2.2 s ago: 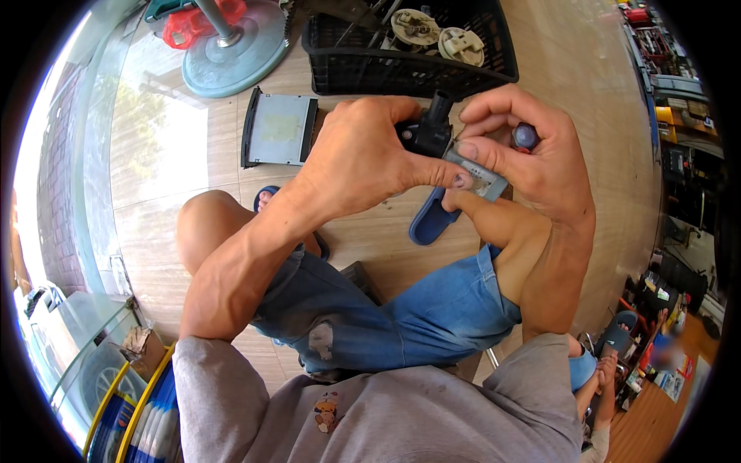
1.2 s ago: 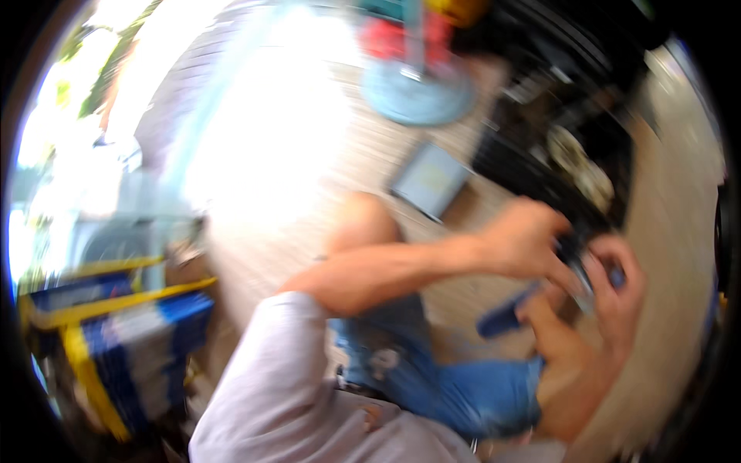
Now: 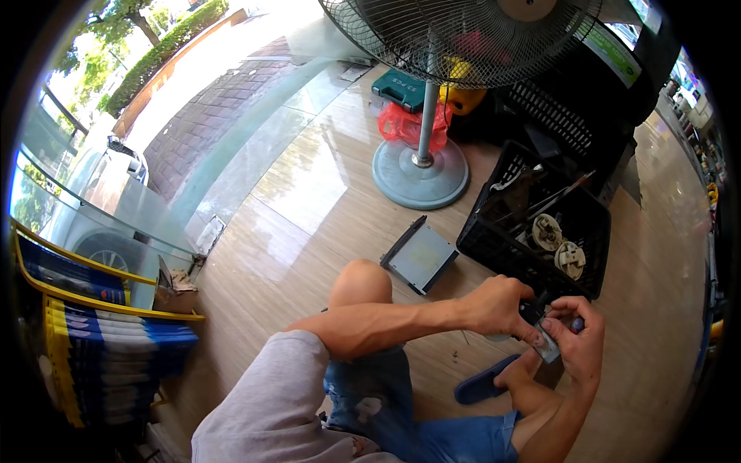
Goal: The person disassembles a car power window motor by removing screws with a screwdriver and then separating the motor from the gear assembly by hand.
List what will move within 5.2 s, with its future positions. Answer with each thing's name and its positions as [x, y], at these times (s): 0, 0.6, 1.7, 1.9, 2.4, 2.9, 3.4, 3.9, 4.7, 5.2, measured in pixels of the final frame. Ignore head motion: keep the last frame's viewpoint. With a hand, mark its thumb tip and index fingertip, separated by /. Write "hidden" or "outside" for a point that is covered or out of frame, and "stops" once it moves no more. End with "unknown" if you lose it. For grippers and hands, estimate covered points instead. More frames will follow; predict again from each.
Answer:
silver and black power window motor: [537, 326] [536, 326] [530, 320] [533, 320] [531, 354] [523, 353] [520, 360] [524, 355] stops
long red-handled screwdriver: [577, 325] [571, 325] [572, 321] [588, 318] [627, 370] [607, 377] [603, 375] [601, 378] stops
small metal screw: hidden hidden [543, 307] [542, 309] [545, 337] [555, 335] [550, 336] stops
left hand: [536, 343]/[521, 309] [536, 344]/[520, 312] [530, 336]/[523, 311] [535, 337]/[528, 311] [546, 323]/[538, 349] [549, 318]/[532, 348] [550, 329]/[535, 352] [550, 325]/[542, 351] stops
right hand: [545, 323]/[554, 307] [547, 315]/[554, 306] [545, 313]/[555, 296] [564, 302]/[571, 289] unknown

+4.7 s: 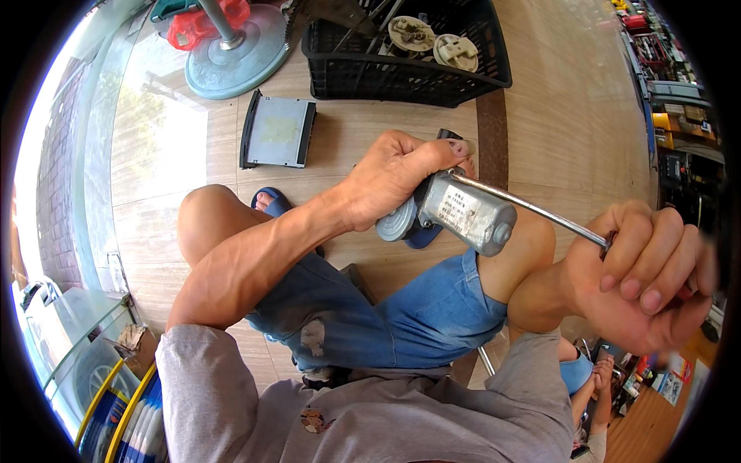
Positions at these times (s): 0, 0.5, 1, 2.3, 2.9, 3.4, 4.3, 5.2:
silver and black power window motor: [441, 205] [442, 202] [442, 193] [443, 191] [445, 192] [445, 189] [437, 197] [428, 154]
long red-handled screwdriver: [588, 234] [582, 235] [584, 219] [587, 214] [584, 220] [588, 214] [581, 177] [570, 149]
small metal screw: [452, 174] [451, 167] [449, 159] [454, 161] [455, 160] [454, 157] [454, 172] [424, 118]
left hand: [461, 146]/[462, 189] [462, 142]/[461, 184] [463, 132]/[458, 178] [465, 136]/[459, 174] [465, 138]/[458, 180] [464, 134]/[454, 177] [449, 120]/[440, 177] [417, 73]/[426, 145]
right hand: [700, 312]/[699, 284] [689, 336]/[692, 297] [702, 298]/[695, 268] [706, 281]/[692, 258] [695, 311]/[689, 277] [705, 291]/[692, 259] [640, 191]/[707, 154] [661, 201]/[697, 166]

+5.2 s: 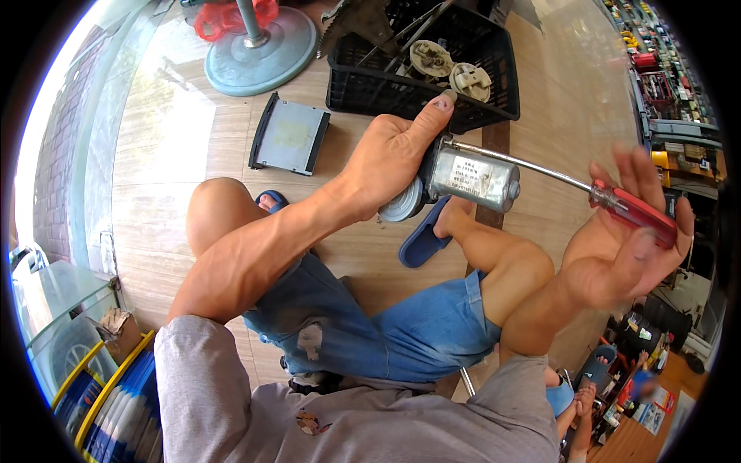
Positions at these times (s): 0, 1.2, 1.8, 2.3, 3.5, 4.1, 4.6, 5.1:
left hand: [445, 99]/[442, 168] [454, 108]/[449, 163] [456, 113]/[446, 166] [455, 112]/[443, 166] [452, 114]/[448, 158] [451, 115]/[447, 159] [452, 118]/[445, 160] [449, 109]/[441, 158]
right hand: [650, 230]/[686, 201] [627, 208]/[671, 169] [653, 215]/[686, 161] [644, 215]/[684, 166] [635, 212]/[674, 164] [623, 212]/[664, 172] [627, 202]/[672, 162] [629, 211]/[675, 162]

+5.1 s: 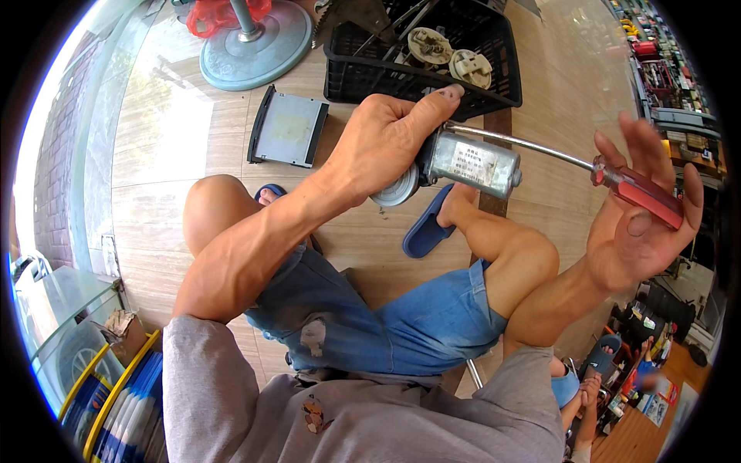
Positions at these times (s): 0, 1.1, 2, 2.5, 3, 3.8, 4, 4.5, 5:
silver and black power window motor: [443, 159] [435, 155] [429, 143] [424, 139] [404, 120] [313, 109] [308, 103] [321, 104] [326, 107]
long red-handled screwdriver: [577, 162] [571, 157] [566, 150] [560, 146] [444, 233] [401, 262] stops
small metal screw: [447, 125] [439, 123] [433, 112] [431, 110] hidden hidden hidden hidden hidden
left hand: [450, 95]/[443, 147] [442, 90]/[431, 145] [435, 81]/[424, 136] [429, 80]/[416, 127] [424, 61]/[399, 99] outside outside [305, 1]/[335, 32] [309, 9]/[339, 40]
right hand: [639, 202]/[683, 153] [638, 201]/[680, 155] [618, 196]/[658, 157] [613, 193]/[647, 165] unknown

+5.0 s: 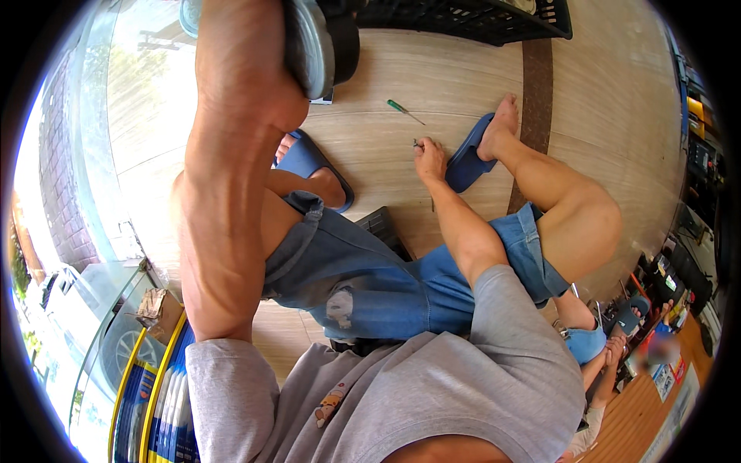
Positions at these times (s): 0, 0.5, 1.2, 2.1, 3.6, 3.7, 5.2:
silver and black power window motor: [321, 42] [316, 47] [318, 41] [404, 13] [498, 154] [499, 155] [507, 142]
long red-handled screwdriver: [432, 194] [428, 187] [433, 180] [486, 92] [614, 158] [614, 159] [595, 147]
right hand: [418, 148]/[420, 143] [421, 144]/[422, 144] [425, 140]/[424, 139] [475, 40]/[471, 38] [556, 122]/[556, 104] [557, 123]/[557, 104] [551, 118]/[528, 106]

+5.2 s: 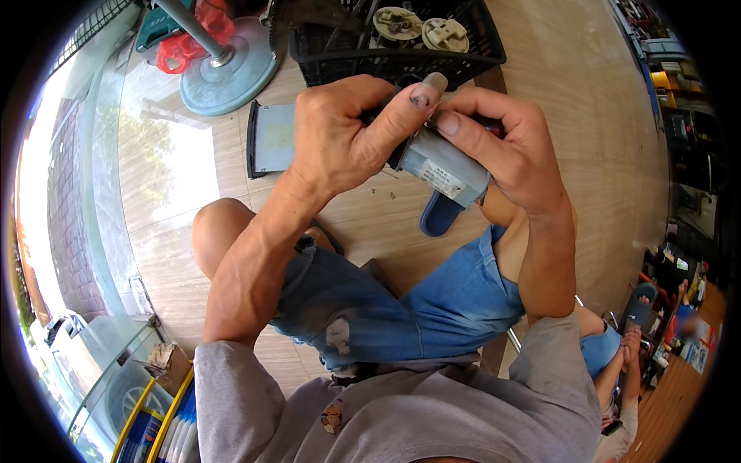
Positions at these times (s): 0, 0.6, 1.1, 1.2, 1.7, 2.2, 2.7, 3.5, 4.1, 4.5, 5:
silver and black power window motor: [421, 153] [429, 156] [422, 151] [423, 152] [421, 153] [416, 148] [421, 157] [437, 183] stops
long red-handled screwdriver: [493, 133] [495, 146] [487, 133] [488, 134] [487, 147] [484, 144] [523, 158] [597, 227] [581, 226] [577, 231] [572, 231]
small metal screw: [431, 125] hidden hidden hidden hidden hidden [425, 122] [447, 151] [447, 145] [452, 147] [457, 143]
left hand: [435, 97]/[403, 114] [440, 110]/[404, 117] [432, 112]/[391, 115] [433, 112]/[393, 115] [433, 115]/[390, 118] [429, 113]/[386, 114] [399, 74]/[408, 126] [439, 119]/[433, 160] [436, 115]/[436, 155] [446, 115]/[442, 155] [443, 116]/[438, 155]
right hand: [446, 125]/[435, 124] [443, 131]/[442, 131] [436, 123]/[430, 118] [436, 122]/[431, 120] [435, 131]/[437, 131] [431, 117]/[427, 120] [507, 62]/[491, 64] [697, 305]/[694, 304] [689, 323]/[695, 314] [674, 338]/[683, 329] [661, 351]/[674, 339]

